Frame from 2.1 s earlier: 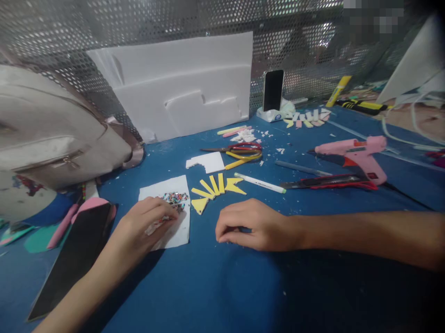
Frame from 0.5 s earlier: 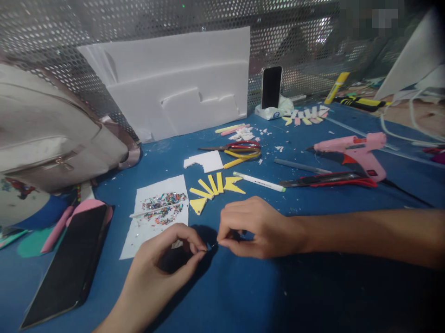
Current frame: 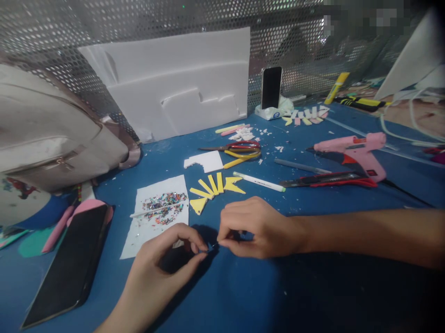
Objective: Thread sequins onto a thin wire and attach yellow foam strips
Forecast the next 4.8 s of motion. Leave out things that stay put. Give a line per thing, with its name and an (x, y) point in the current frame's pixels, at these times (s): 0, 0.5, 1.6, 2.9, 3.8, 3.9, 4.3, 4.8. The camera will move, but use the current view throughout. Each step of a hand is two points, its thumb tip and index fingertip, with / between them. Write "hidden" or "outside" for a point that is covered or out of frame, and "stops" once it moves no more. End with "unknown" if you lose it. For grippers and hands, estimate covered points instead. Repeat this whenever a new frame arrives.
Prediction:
left hand: (201, 250)/(203, 251) (201, 250)/(203, 250) (210, 255)/(207, 258) (205, 257)/(204, 265) (203, 256)/(204, 254) (204, 257)/(205, 255) (207, 257)/(206, 255) (210, 258)/(212, 255)
right hand: (224, 243)/(229, 246) (225, 244)/(229, 247) (224, 257)/(218, 255) (223, 256)/(221, 255) (224, 247)/(228, 247) (224, 248)/(228, 248) (224, 248)/(227, 248) (223, 253)/(225, 254)

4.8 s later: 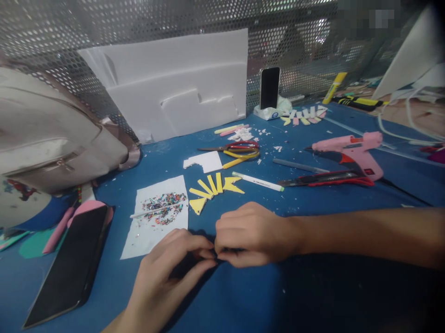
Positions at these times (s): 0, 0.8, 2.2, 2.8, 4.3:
thin wire: hidden hidden (213, 227) (213, 226) (211, 239)
blue sequin: hidden hidden hidden (194, 240) (204, 245)
left hand: (210, 257)/(211, 254) (214, 281)/(217, 289) (176, 225)/(178, 228) (187, 239)/(187, 245) (196, 247)/(196, 249)
right hand: (223, 252)/(225, 253) (226, 251)/(224, 254) (217, 228)/(220, 229) (219, 226)/(223, 228) (221, 240)/(226, 243)

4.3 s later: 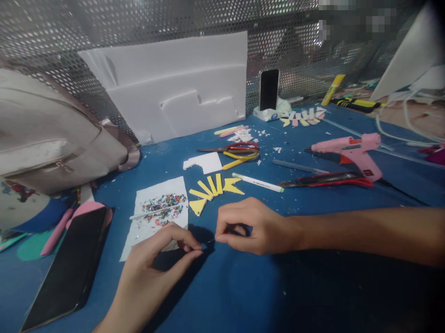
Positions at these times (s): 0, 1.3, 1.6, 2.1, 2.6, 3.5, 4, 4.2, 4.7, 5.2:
thin wire: (211, 240) (213, 249) (213, 255) hidden hidden (216, 247) (215, 248) stops
left hand: (196, 249)/(196, 250) (199, 249)/(206, 254) (203, 253)/(205, 258) (207, 256)/(205, 252) (211, 253)/(216, 257) (196, 249)/(196, 268) (195, 247)/(194, 264) (195, 247)/(195, 265) (195, 248)/(195, 266) (197, 250)/(199, 266)
right hand: (221, 242)/(226, 244) (222, 249)/(227, 248) (221, 254)/(214, 249) (222, 250)/(218, 252) (221, 252)/(217, 251) (224, 245)/(220, 245) stops

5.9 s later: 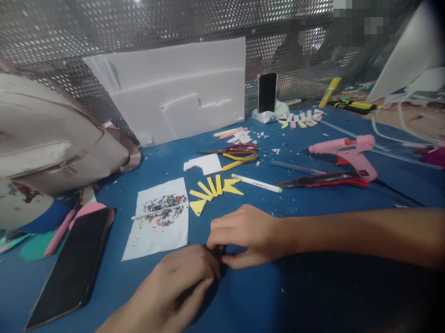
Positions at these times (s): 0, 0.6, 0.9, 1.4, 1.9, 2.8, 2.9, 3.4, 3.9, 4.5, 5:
left hand: (206, 280)/(219, 294) (156, 235)/(160, 231) (156, 232)/(156, 232) (157, 229)/(155, 233) unknown
right hand: (224, 257)/(219, 254) (219, 246)/(220, 246) (219, 248)/(221, 248) (220, 249)/(221, 250) (220, 249)/(221, 250) (220, 251)/(221, 251) (220, 251)/(221, 251) (220, 251)/(221, 251) (220, 251)/(221, 251) (220, 251)/(221, 252) (218, 241)/(219, 241)

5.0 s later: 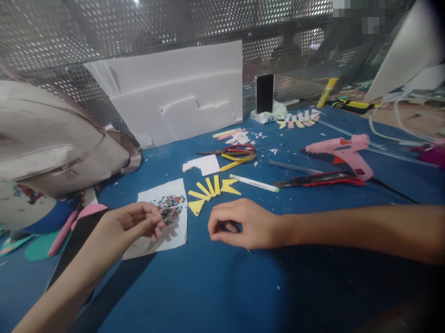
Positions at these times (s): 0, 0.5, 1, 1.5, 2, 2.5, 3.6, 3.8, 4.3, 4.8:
thin wire: (211, 240) (210, 234) (210, 235) (209, 235) (212, 224) (237, 240) (248, 241) stops
dark green sequin: hidden (176, 230) (196, 246) (199, 247) hidden hidden hidden hidden hidden hidden
left hand: (161, 216)/(161, 223) (174, 228)/(170, 228) (188, 245)/(190, 242) (192, 248)/(193, 243) (190, 248)/(206, 253) (234, 286)/(245, 274) (239, 276)/(228, 282) (237, 275)/(229, 280) (236, 275)/(235, 271) (238, 277)/(229, 279)
right hand: (215, 240)/(216, 240) (216, 233)/(216, 233) (220, 234)/(223, 237) (220, 234)/(224, 237) (216, 225)/(219, 224) (239, 231)/(239, 231) (259, 234)/(256, 236) stops

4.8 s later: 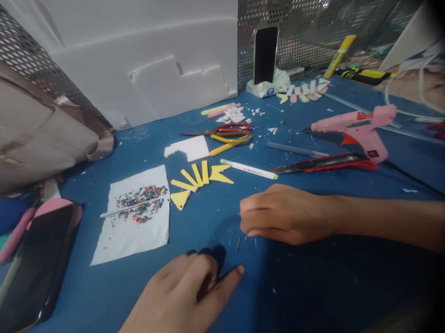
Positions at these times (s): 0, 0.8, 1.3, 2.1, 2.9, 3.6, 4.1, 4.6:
left hand: (226, 288)/(218, 282) (227, 288)/(217, 282) (226, 288)/(227, 274) (229, 289)/(214, 287) (228, 288)/(216, 286) (226, 286)/(231, 269) (225, 289)/(228, 272) (223, 286)/(234, 266)

